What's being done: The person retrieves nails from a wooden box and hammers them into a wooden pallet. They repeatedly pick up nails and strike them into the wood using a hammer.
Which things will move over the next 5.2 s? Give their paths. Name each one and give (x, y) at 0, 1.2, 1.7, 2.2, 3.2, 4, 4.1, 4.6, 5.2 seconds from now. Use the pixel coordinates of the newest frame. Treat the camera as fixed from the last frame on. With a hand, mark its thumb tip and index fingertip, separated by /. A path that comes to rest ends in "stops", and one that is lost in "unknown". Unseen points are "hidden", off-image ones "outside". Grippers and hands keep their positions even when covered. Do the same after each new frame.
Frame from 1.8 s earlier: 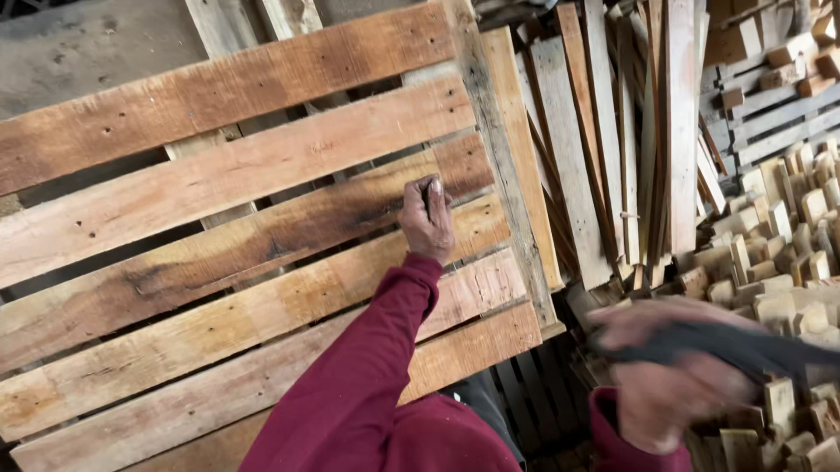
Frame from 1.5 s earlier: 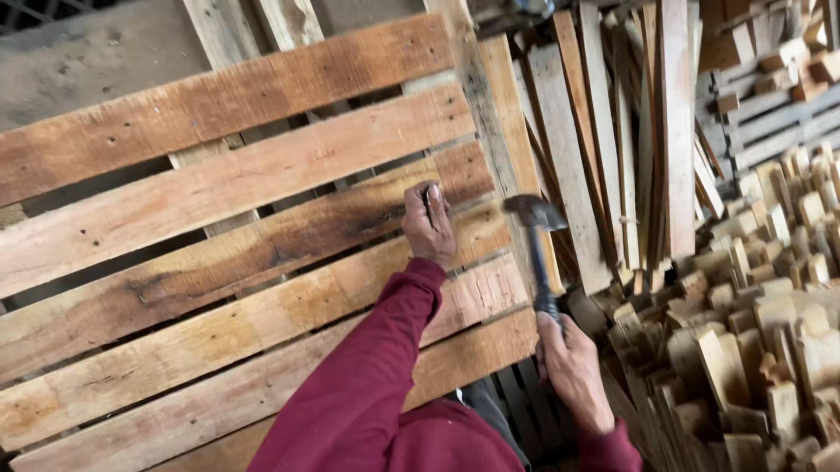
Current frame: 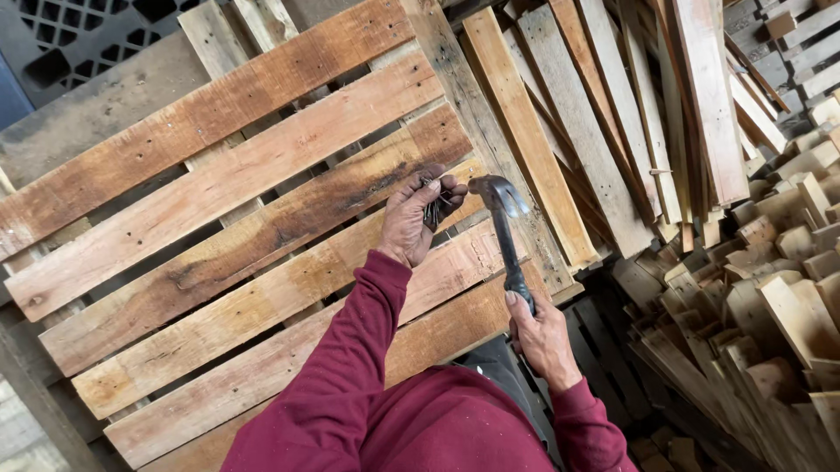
claw hammer with black grip: (507, 245) (527, 253) (535, 237) (529, 231) (513, 233) (533, 318) (526, 315) (540, 302) (520, 290)
bunch of dark nails: (434, 210) hidden (433, 186) (429, 178) (413, 193) (451, 226) (453, 225) hidden hidden
left hand: (433, 181)/(440, 172) (493, 201)/(485, 192) (442, 170)/(442, 173) (436, 167)/(434, 173) (406, 163)/(417, 168) (470, 221)/(473, 219) (475, 221)/(475, 216) (489, 235)/(487, 226) (444, 251)/(438, 246)
right hand: (510, 295)/(508, 302) (519, 312)/(521, 317) (538, 292)/(540, 306) (548, 286)/(543, 289) (517, 282)/(516, 283) (514, 365)/(515, 374) (510, 364)/(512, 372) (517, 356)/(522, 365) (517, 346)/(518, 362)

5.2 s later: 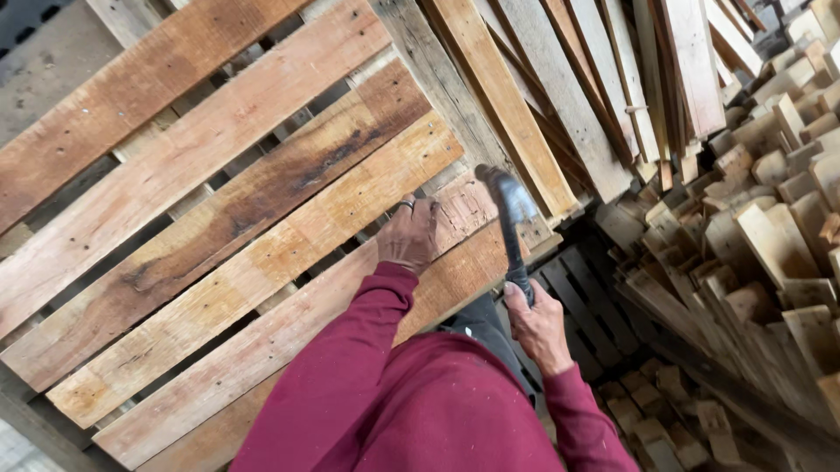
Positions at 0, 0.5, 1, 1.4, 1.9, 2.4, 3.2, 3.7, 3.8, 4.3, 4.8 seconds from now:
claw hammer with black grip: (511, 236) (494, 280) (482, 281) (480, 281) (482, 283) (487, 281) (726, 452) (754, 434) (570, 291) (644, 292) (497, 245)
left hand: (433, 205)/(426, 202) (457, 199)/(452, 179) (456, 200)/(446, 181) (459, 197)/(447, 179) (461, 198)/(451, 179) (453, 193)/(446, 185) (422, 210)/(422, 224) (420, 216)/(417, 228) (417, 217)/(417, 225) (424, 216)/(420, 221) (408, 210)/(422, 214)
right hand: (511, 289)/(514, 304) (498, 331)/(508, 347) (490, 329)/(500, 336) (489, 330)/(498, 336) (487, 331)/(499, 339) (485, 326)/(497, 335) (638, 430)/(595, 344) (646, 409)/(628, 325) (529, 331)/(533, 314) (565, 314)/(558, 307) (500, 291)/(501, 302)

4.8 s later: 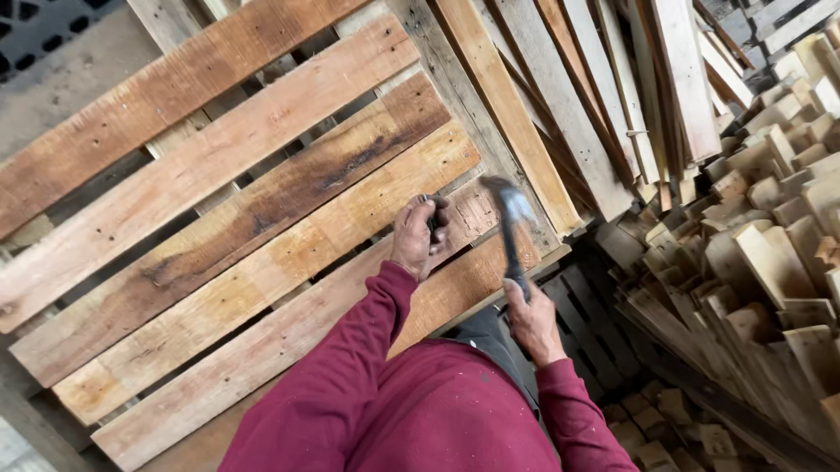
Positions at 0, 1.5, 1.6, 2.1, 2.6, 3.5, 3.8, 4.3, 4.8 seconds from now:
claw hammer with black grip: (509, 239) (525, 271) (556, 276) (703, 284) (817, 354) (548, 255) (531, 316) (521, 319) (527, 311)
bunch of dark nails: (432, 220) (463, 212) (469, 218) (467, 205) (442, 195) (440, 230) (463, 258) (470, 252) hidden
left hand: (429, 201)/(442, 206) (488, 213)/(491, 203) (493, 216)/(495, 207) (481, 204)/(484, 185) (452, 185)/(453, 184) (441, 200)/(449, 206) (475, 231)/(479, 243) (478, 228)/(492, 240) (495, 240)/(498, 233)
right hand: (512, 281)/(513, 293) (516, 325)/(512, 333) (533, 332)/(527, 336) (606, 354)/(589, 324) (720, 409)/(659, 363) (534, 321)/(530, 330) (521, 359)/(522, 367) (507, 364)/(504, 374) (513, 356)/(508, 361)

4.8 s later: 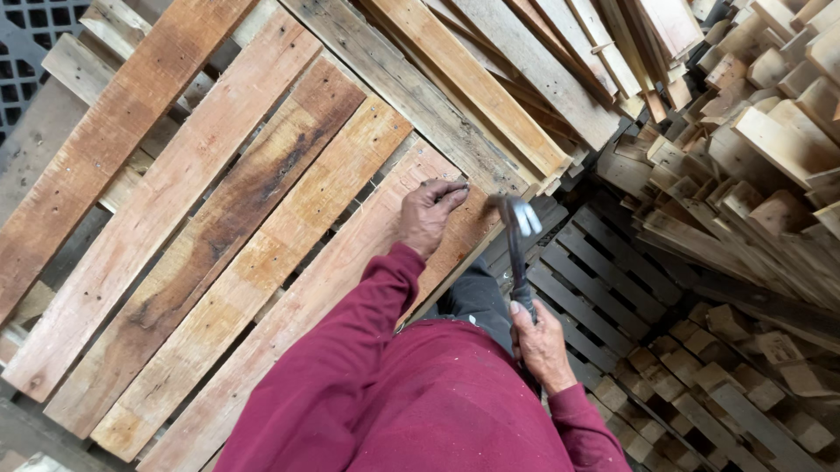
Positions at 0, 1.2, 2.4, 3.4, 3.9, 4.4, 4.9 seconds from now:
claw hammer with black grip: (517, 258) (783, 324) (533, 202) (602, 101) (646, 78) (560, 232) (457, 161)
bunch of dark nails: hidden (427, 225) hidden (388, 217) (397, 216) (409, 222) (253, 147)
left hand: (463, 194)/(465, 187) (433, 215)/(429, 205) (442, 194)/(438, 189) (383, 200)/(382, 199) (391, 204)/(392, 203) (408, 206)/(412, 210) (254, 124)/(251, 123)
right hand: (511, 306)/(511, 313) (695, 316)/(634, 275) (556, 254)/(562, 269) (640, 194)/(621, 201) (656, 196)/(635, 199) (564, 280)/(565, 302) (479, 206)/(494, 201)

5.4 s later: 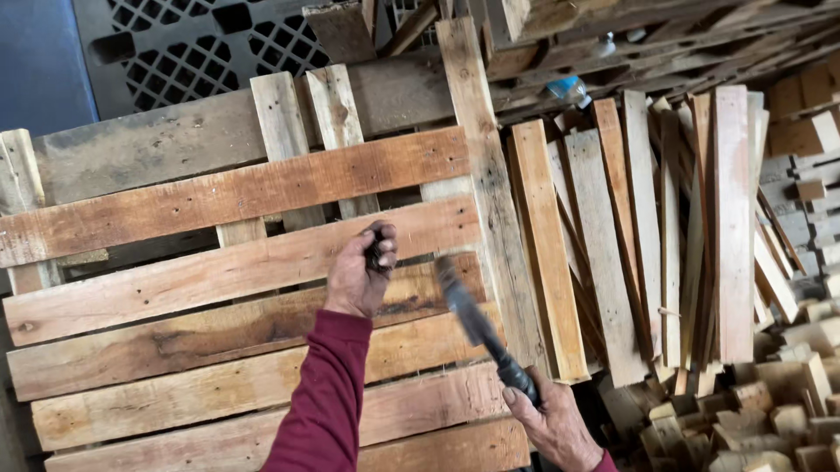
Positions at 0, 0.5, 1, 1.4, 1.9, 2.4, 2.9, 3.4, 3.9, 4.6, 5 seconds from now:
claw hammer with black grip: (488, 337) (502, 286) (428, 357) (441, 355) (441, 355) (441, 355) (441, 355) (441, 355) (441, 355) (461, 358) (533, 380)
bunch of dark nails: (375, 252) (417, 239) hidden hidden hidden hidden hidden hidden (384, 316) (422, 331) (449, 246)
smooth salmon-pink plank: (249, 267) (249, 267) (259, 273) (280, 258) (279, 254) stops
brown plank with dark streak: (256, 325) (256, 325) (256, 325) (256, 325) (256, 325) (256, 325) (290, 317) (291, 310) (275, 316) stops
left hand: (368, 231)/(379, 224) (410, 211)/(415, 216) (348, 226)/(340, 231) (355, 212)/(347, 218) (353, 213)/(345, 222) (350, 308)/(349, 295) (359, 286)/(355, 278) (355, 292)/(349, 283) (378, 291)/(390, 283) (425, 297)/(431, 299) (474, 242)/(473, 238)
right hand: (507, 389)/(518, 393) (518, 331)/(527, 335) (488, 343)/(482, 302) (492, 227)/(491, 227) (492, 227)/(492, 227) (493, 294)/(493, 276) (505, 274)/(508, 269) (494, 271)/(496, 266) (495, 261)/(498, 259) (486, 368)/(503, 342) (539, 431)/(543, 435)

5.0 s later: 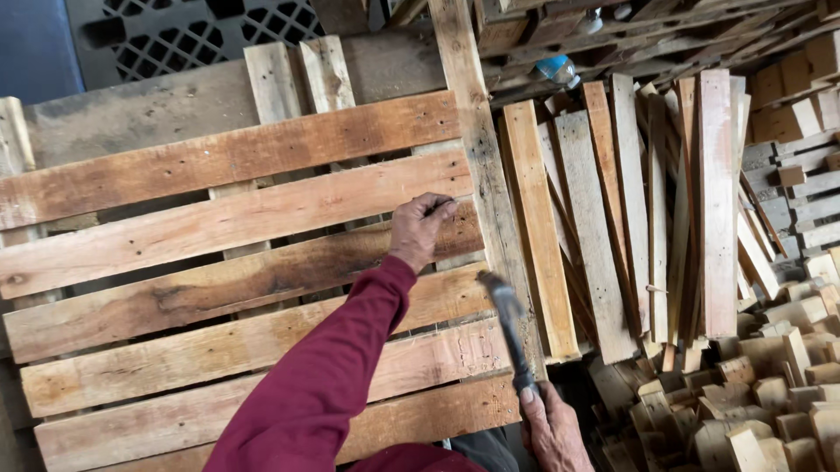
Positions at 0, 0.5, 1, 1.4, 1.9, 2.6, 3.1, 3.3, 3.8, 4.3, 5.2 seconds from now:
claw hammer with black grip: (513, 341) (520, 291) (510, 284) (509, 292) (510, 266) (597, 247) (598, 222) (617, 229) (673, 249) (549, 274) (513, 304)
bunch of dark nails: (430, 210) (434, 213) (437, 215) hidden hidden (414, 189) (419, 187) (406, 187) (410, 186) (440, 239) (450, 262)
left hand: (454, 204)/(454, 201) (467, 210)/(465, 204) (458, 204)/(458, 202) (467, 206)/(463, 204) (470, 218)/(478, 210) (414, 175)/(417, 171) (419, 171)/(417, 165) (409, 171)/(411, 167) (401, 169)/(411, 168) (430, 213)/(443, 205) (445, 237)/(458, 234)
right hand: (519, 389)/(524, 395) (519, 343)/(519, 346) (511, 332)/(511, 341) (511, 339)/(512, 345) (518, 320)/(520, 333) (585, 326)/(571, 323) (613, 306)/(590, 305) (838, 346)/(773, 323) (613, 308)/(584, 302) (544, 324)/(538, 332) (514, 346)/(513, 364)

